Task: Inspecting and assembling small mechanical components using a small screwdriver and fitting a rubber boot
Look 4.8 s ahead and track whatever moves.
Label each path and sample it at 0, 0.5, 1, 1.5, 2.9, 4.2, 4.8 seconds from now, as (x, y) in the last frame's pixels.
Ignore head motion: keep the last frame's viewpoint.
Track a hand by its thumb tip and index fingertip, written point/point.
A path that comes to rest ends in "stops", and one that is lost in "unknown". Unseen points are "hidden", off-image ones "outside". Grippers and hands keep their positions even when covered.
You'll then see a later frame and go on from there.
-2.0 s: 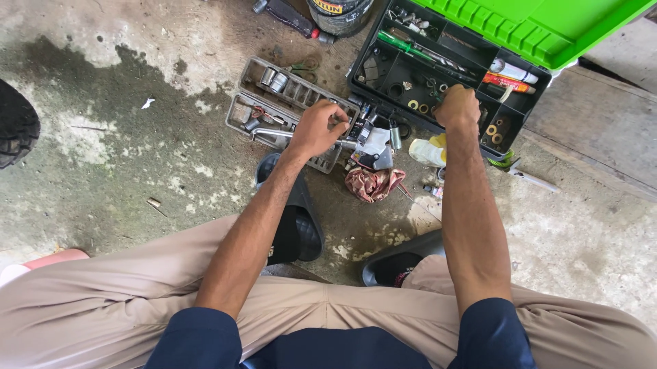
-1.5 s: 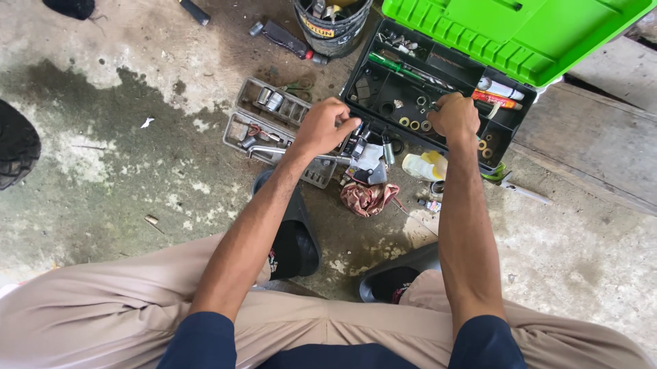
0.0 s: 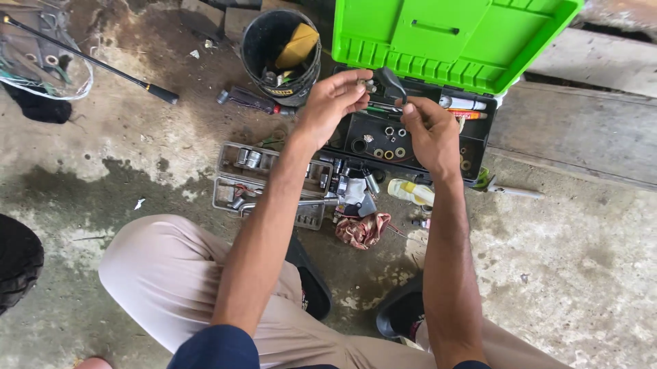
dark bent toothbrush with green handle: (404, 99) (412, 158) (410, 173) (417, 165) (484, 186) (507, 195) (504, 195)
small metal bolt: (370, 86) (361, 158) (368, 170) (365, 177) (459, 189) (481, 182) (466, 152)
left hand: (362, 92)/(370, 76) (358, 163)/(364, 137) (367, 178)/(376, 157) (360, 177)/(368, 156) (453, 183)/(463, 163) (474, 185)/(485, 165) (453, 163)/(451, 156)
right hand: (406, 106)/(398, 102) (420, 163)/(412, 156) (418, 178)/(408, 175) (427, 170)/(419, 167) (486, 189)/(472, 190) (506, 204)/(493, 208) (503, 203)/(495, 196)

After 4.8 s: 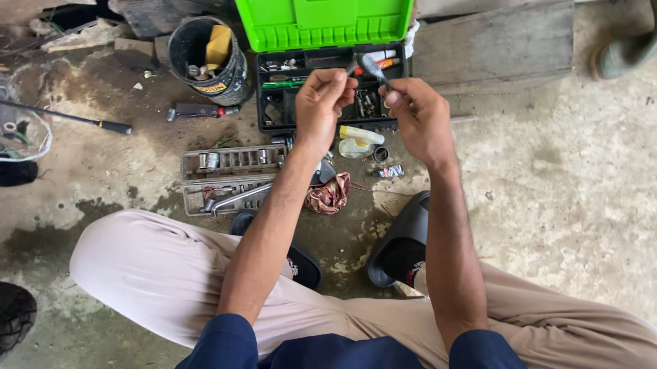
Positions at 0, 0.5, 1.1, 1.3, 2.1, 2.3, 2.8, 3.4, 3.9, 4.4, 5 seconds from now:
dark bent toothbrush with green handle: (388, 87) (369, 88) (356, 95) (358, 91) (412, 101) (405, 106) (389, 102) (352, 74) (324, 75) (309, 54) (325, 71)
small metal bolt: (352, 67) (339, 77) (320, 75) (321, 78) (362, 100) hidden hidden hidden hidden hidden hidden
small metal bolt: hidden hidden hidden hidden hidden hidden hidden hidden hidden (286, 40) (295, 51)
left hand: (345, 79)/(343, 75) (335, 73)/(338, 81) (308, 74)/(315, 86) (311, 78)/(317, 87) (360, 98)/(367, 90) (363, 99)/(367, 93) (362, 101)/(364, 99) (284, 88)/(289, 82) (294, 86)/(291, 85) (291, 45)/(283, 36) (293, 58)/(292, 53)
right hand: (389, 94)/(383, 92) (373, 94)/(369, 90) (364, 94)/(359, 90) (361, 94)/(356, 90) (413, 106)/(409, 105) (406, 112)/(402, 112) (390, 107)/(386, 108) (354, 78)/(352, 81) (327, 79)/(326, 82) (309, 61)/(308, 60) (329, 77)/(328, 71)

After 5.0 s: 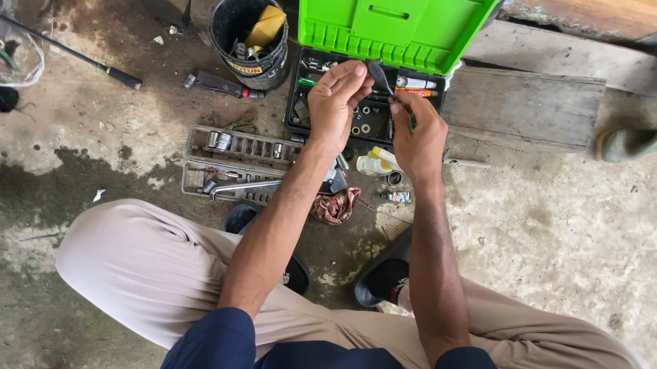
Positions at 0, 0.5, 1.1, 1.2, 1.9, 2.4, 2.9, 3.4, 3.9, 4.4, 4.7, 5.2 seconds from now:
dark bent toothbrush with green handle: (393, 96) (420, 112) (427, 114) (429, 115) (430, 116) (433, 115) (416, 120) (411, 122) (433, 131) (433, 132) (426, 128) (429, 123)
small metal bolt: (365, 66) (392, 80) (396, 85) (399, 92) (395, 91) (387, 94) (383, 104) (384, 104) (404, 113) (411, 105) (400, 97) (406, 101)
left hand: (363, 72)/(361, 66) (384, 79)/(380, 81) (384, 89)/(383, 89) (392, 95)/(392, 96) (384, 89)/(393, 101) (379, 86)/(386, 110) (383, 97)/(373, 120) (381, 94)/(369, 118) (404, 99)/(394, 125) (405, 102)/(403, 127) (395, 97)/(392, 114) (402, 106)/(401, 97)
right hand: (397, 104)/(395, 96) (426, 116)/(423, 109) (428, 119)/(425, 113) (426, 116)/(423, 109) (432, 116)/(425, 112) (436, 116)/(428, 111) (419, 118)/(412, 112) (415, 120)/(408, 113) (434, 131)/(429, 125) (435, 133)/(432, 124) (423, 131)/(418, 124) (426, 130)/(419, 123)

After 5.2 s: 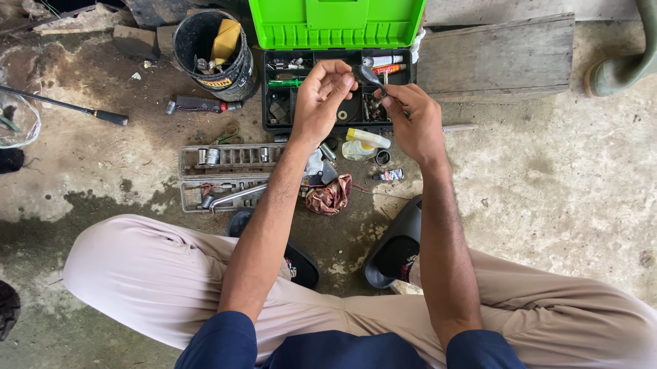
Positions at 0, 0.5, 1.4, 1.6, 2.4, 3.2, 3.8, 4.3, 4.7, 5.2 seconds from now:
dark bent toothbrush with green handle: (385, 91) (385, 94) (385, 90) (388, 85) (412, 91) (403, 101) (383, 77) (341, 69) (339, 69) (350, 61)
small metal bolt: (354, 74) (351, 75) (346, 74) (349, 76) (366, 71) (378, 101) hidden hidden hidden hidden
left hand: (351, 79)/(350, 72) (349, 79)/(352, 67) (341, 74)/(337, 58) (342, 75)/(336, 57) (362, 75)/(361, 68) (374, 106)/(375, 102) (331, 78)/(334, 74) (301, 73)/(304, 65) (309, 75)/(303, 71) (308, 60)/(304, 58)
right hand: (383, 98)/(376, 94) (390, 103)/(380, 99) (389, 99)/(381, 96) (389, 92)/(382, 87) (415, 98)/(412, 94) (400, 106)/(400, 106) (382, 83)/(379, 83) (342, 75)/(341, 73) (340, 75)/(339, 74) (350, 68)/(347, 67)

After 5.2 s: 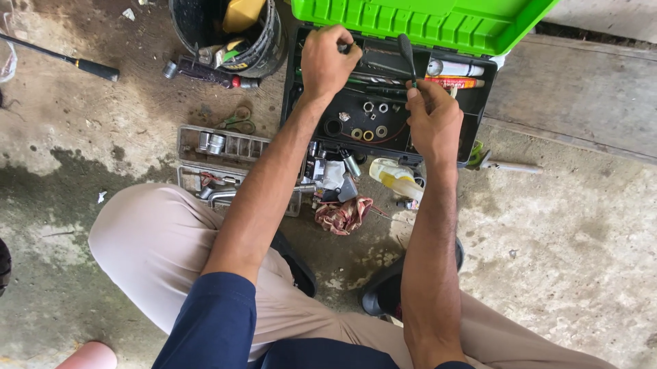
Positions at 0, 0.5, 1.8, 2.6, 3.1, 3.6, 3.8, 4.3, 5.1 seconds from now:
dark bent toothbrush with green handle: (415, 78) (458, 91) (369, 122) (260, 175) (298, 179) (326, 172) (338, 170) (450, 169) (482, 139)
small metal bolt with washer: (345, 47) (428, 88) (325, 160) (197, 164) (245, 165) (274, 156) (279, 156) (358, 155) (440, 136)
left hand: (357, 44)/(353, 41) (424, 95)/(430, 73) (317, 183)/(318, 175) (193, 180)/(185, 144) (238, 169)/(237, 151) (265, 160)/(268, 138) (269, 158)/(272, 136) (350, 162)/(361, 134) (433, 144)/(432, 135)
right hand: (412, 90)/(408, 84) (445, 84)/(434, 119) (349, 136)/(338, 143) (257, 190)/(260, 192) (292, 192)/(300, 187) (325, 177)/(323, 171) (335, 175)/(336, 168) (445, 177)/(444, 162) (470, 145)/(471, 144)

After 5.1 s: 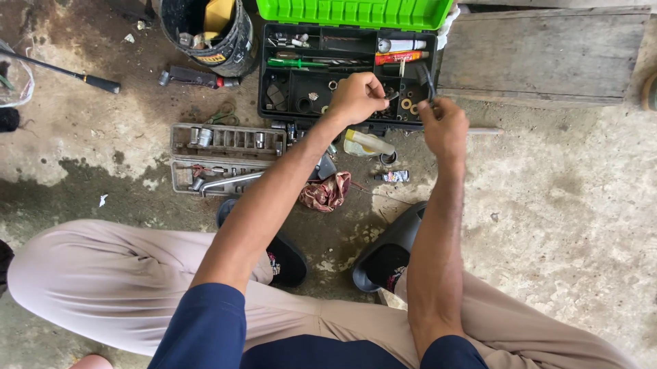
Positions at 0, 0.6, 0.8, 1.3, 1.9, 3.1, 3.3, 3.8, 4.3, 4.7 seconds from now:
dark bent toothbrush with green handle: (431, 98) (405, 76) (403, 77) (406, 81) (399, 96) (371, 82) (383, 92) (398, 112) (412, 121) (405, 105)
left hand: (386, 104)/(384, 97) (377, 110)/(380, 107) (375, 113)/(376, 105) (383, 100)/(379, 95) (378, 110)/(382, 108) (313, 99)/(312, 96) (339, 134)/(337, 131) (336, 139)/(333, 145) (330, 138)/(328, 145) (342, 121)/(335, 119)
right hand: (421, 105)/(424, 105) (395, 84)/(396, 78) (391, 84)/(394, 78) (395, 91)/(397, 83) (392, 104)/(391, 101) (364, 91)/(361, 88) (377, 102)/(373, 95) (391, 123)/(388, 116) (405, 132)/(402, 127) (396, 115)/(394, 110)

